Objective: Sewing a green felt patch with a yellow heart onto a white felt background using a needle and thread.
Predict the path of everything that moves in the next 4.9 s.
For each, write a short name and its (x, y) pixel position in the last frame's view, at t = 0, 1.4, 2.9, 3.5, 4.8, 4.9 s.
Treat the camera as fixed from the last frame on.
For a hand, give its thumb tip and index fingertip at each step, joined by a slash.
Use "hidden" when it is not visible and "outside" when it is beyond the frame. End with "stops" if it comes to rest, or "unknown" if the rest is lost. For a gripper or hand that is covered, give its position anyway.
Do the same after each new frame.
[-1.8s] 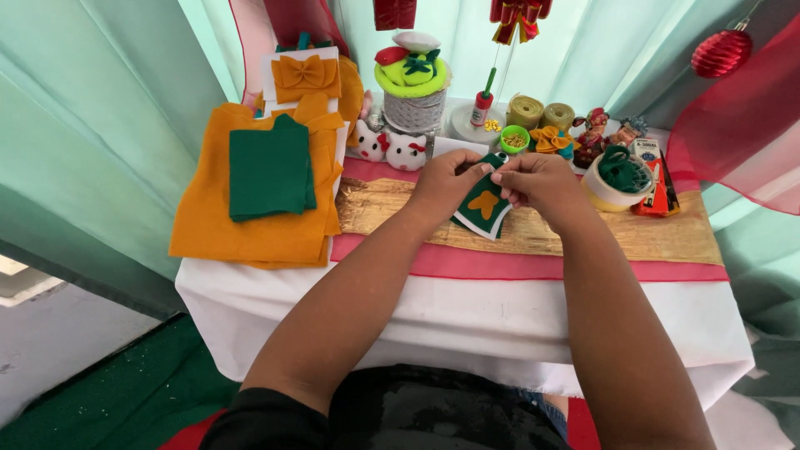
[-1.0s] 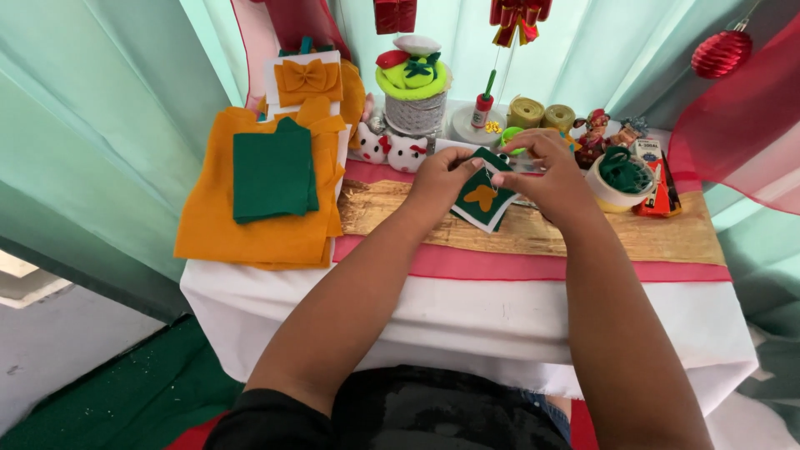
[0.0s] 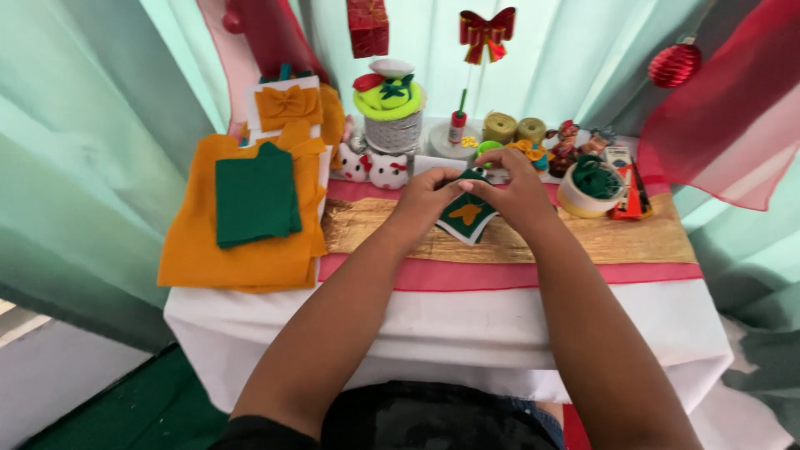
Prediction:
needle with white thread: (465, 186) (476, 205) hidden hidden hidden hidden
right hand: (463, 185)/(478, 161) (484, 186)/(482, 186) (488, 186)/(482, 178) (484, 195)/(475, 185) stops

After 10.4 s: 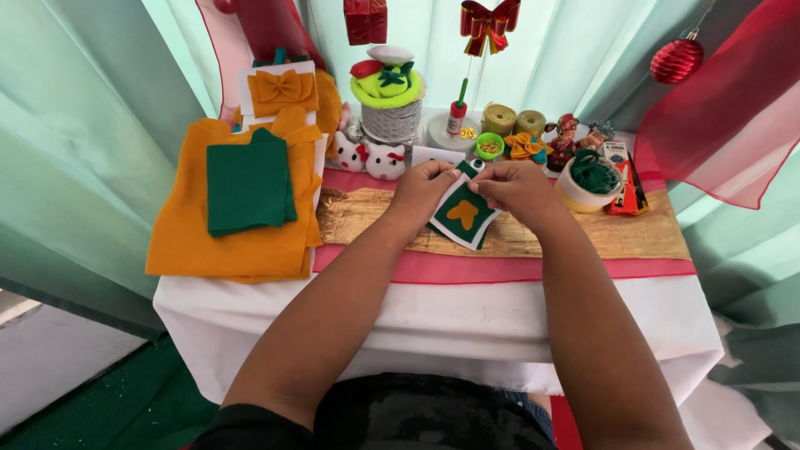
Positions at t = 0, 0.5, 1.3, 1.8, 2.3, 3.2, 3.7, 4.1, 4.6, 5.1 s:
green and white felt patch with yellow shape: (465, 210) (465, 212) (464, 207) (476, 214) (479, 216) (481, 221) (475, 213) (470, 191) (472, 176) (478, 171)
needle with white thread: (468, 183) (469, 182) (468, 182) (485, 183) (502, 164) (513, 155) (507, 154) hidden hidden hidden
left hand: (459, 175)/(462, 176) (462, 182)/(458, 177) (470, 180)/(467, 172) (481, 194)/(483, 185) (483, 196)/(485, 187) (487, 205)/(488, 193) (481, 190)/(480, 180) (470, 170)/(460, 154) (469, 165)/(463, 150) (453, 179)/(460, 149)
right hand: (474, 185)/(472, 182) (476, 186)/(473, 185) (469, 182)/(476, 156) (494, 160)/(494, 163) (521, 140)/(521, 147) (551, 127)/(551, 133) (516, 146)/(514, 149) (491, 155)/(495, 156) (491, 153)/(497, 155) (502, 150)/(510, 159)

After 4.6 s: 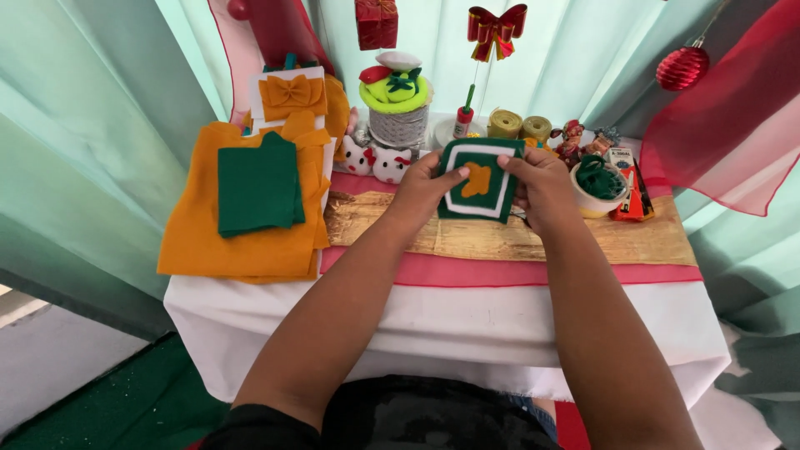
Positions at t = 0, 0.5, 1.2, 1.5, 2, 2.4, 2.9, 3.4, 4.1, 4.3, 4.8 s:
green and white felt patch with yellow shape: (478, 180) (484, 176) (454, 196) (452, 196) (454, 198) (459, 193) (479, 170) (464, 180) (451, 194) stops
needle with white thread: hidden hidden (501, 160) (499, 161) (482, 175) hidden hidden hidden (483, 174) (496, 168) (520, 158)
left hand: (474, 170)/(468, 154) (459, 183)/(466, 153) (471, 175)/(463, 167) (467, 170)/(460, 168) (465, 169)/(460, 167) (445, 160)/(450, 143) (457, 168)/(438, 118) (456, 160)/(446, 144) (468, 174)/(459, 165) (468, 176)/(457, 165) (467, 176)/(458, 158)
right hand: (497, 158)/(502, 159) (507, 154)/(515, 164) (503, 167)/(497, 168) (502, 164)/(496, 163) (486, 178)/(482, 177) (485, 174)/(483, 168) (502, 158)/(494, 156) (493, 164)/(489, 162) (487, 174)/(484, 169) (499, 165)/(495, 157) (542, 142)/(540, 137)

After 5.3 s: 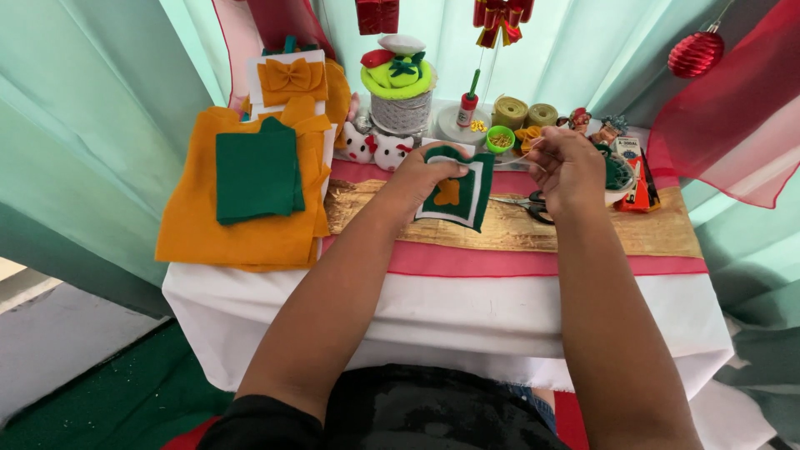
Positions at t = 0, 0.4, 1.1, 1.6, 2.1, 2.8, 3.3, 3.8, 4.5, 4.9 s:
green and white felt patch with yellow shape: (452, 190) (443, 189) (431, 183) (435, 185) (435, 185) (432, 183) (433, 185) (435, 184) (426, 156) (425, 156)
black-handled scissors: (528, 204) (528, 204) (528, 205) (522, 207) (522, 211) (500, 192) (496, 174) (520, 193) (515, 222) (515, 222)
left hand: (472, 177)/(470, 156) (451, 168)/(458, 149) (428, 155)/(443, 135) (438, 156)/(455, 134) (445, 152)/(453, 135) (447, 153)/(452, 135) (446, 156)/(448, 138) (448, 151)/(449, 137) (420, 117)/(423, 124) (421, 121)/(426, 126)
right hand: (549, 131)/(548, 130) (502, 191)/(504, 181) (557, 228)/(553, 209) (535, 230)/(538, 205) (531, 229)/(533, 217) (516, 203)/(508, 193) (515, 193)/(514, 171) (530, 204)/(525, 189) (460, 208)/(458, 191) (445, 203)/(446, 194)

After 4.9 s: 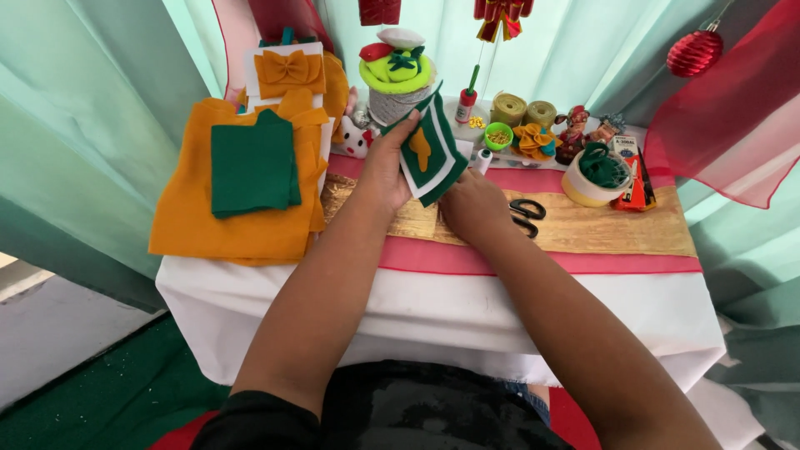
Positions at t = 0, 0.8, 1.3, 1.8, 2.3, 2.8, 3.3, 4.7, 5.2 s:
green and white felt patch with yellow shape: (425, 149) (462, 213) stops
needle with white thread: hidden (503, 149) (481, 167) (477, 167) (472, 167) (464, 154) (463, 156) (472, 164) (469, 159)
left hand: (421, 113)/(425, 119) (461, 199)/(462, 170) (486, 178)/(485, 172) (470, 173)/(473, 179) (466, 168)/(469, 175) (458, 151)/(460, 154) (456, 149)/(455, 149) (463, 165)/(464, 162) (465, 162)/(464, 159)
right hand: (443, 198)/(445, 189) (515, 140)/(511, 145) (484, 157)/(485, 157) (486, 155)/(488, 161) (584, 121)/(583, 127) (648, 163)/(649, 151) (503, 165)/(497, 161) (514, 144)/(515, 147) (481, 152)/(486, 147)

